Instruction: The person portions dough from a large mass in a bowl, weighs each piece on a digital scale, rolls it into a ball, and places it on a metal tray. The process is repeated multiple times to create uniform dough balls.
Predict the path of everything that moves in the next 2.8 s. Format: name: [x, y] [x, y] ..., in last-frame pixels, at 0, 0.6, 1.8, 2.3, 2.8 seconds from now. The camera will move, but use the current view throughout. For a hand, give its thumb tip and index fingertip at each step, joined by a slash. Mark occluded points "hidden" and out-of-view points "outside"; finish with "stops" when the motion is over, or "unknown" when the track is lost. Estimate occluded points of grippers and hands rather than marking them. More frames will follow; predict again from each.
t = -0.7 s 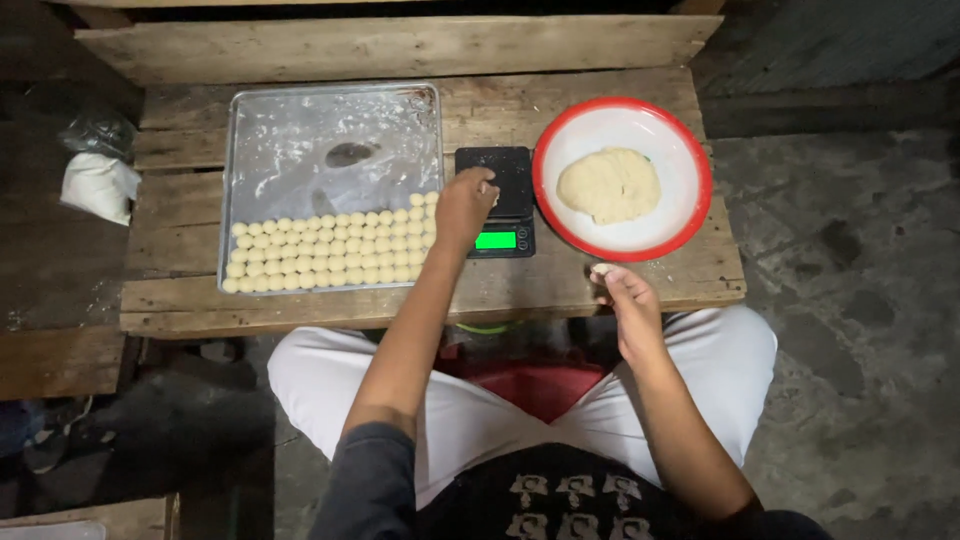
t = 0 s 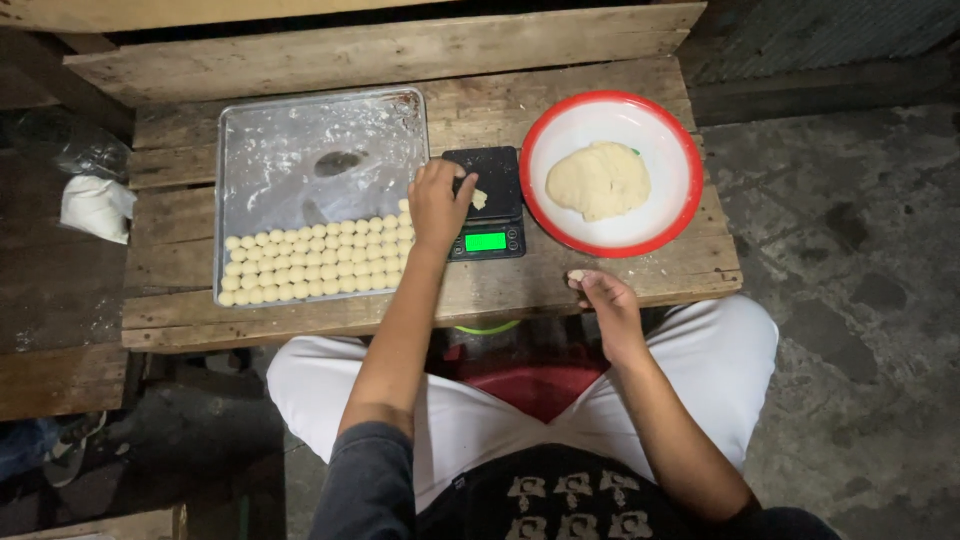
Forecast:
tiny dough scrap: [576, 276] [609, 252] hidden hidden hidden
left hand: [476, 179]/[463, 177] [506, 319]/[505, 321] [534, 356]/[535, 343] [539, 375]/[538, 363] [536, 374]/[536, 359]
right hand: [585, 278]/[580, 287] [620, 254]/[607, 250] [482, 176]/[493, 174] [602, 198]/[609, 201] [583, 203]/[588, 216]

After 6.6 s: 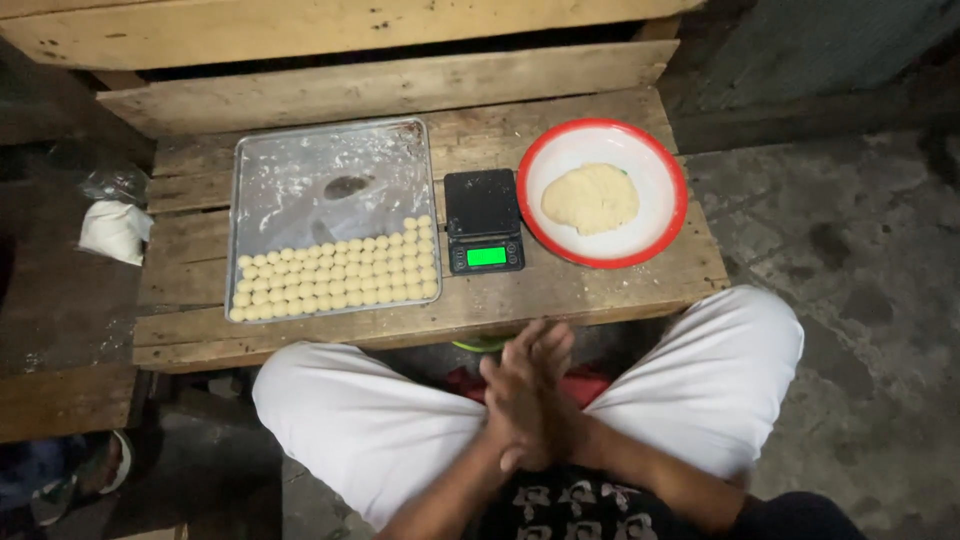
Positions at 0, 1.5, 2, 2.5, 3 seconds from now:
left hand: [518, 349]/[542, 325] [387, 217]/[382, 218] [399, 223]/[396, 215] [426, 230]/[416, 209] [595, 274]/[596, 258]
right hand: [544, 355]/[544, 321] [562, 297]/[555, 284] [559, 298]/[553, 284] [587, 283]/[594, 263] [600, 227]/[599, 208]

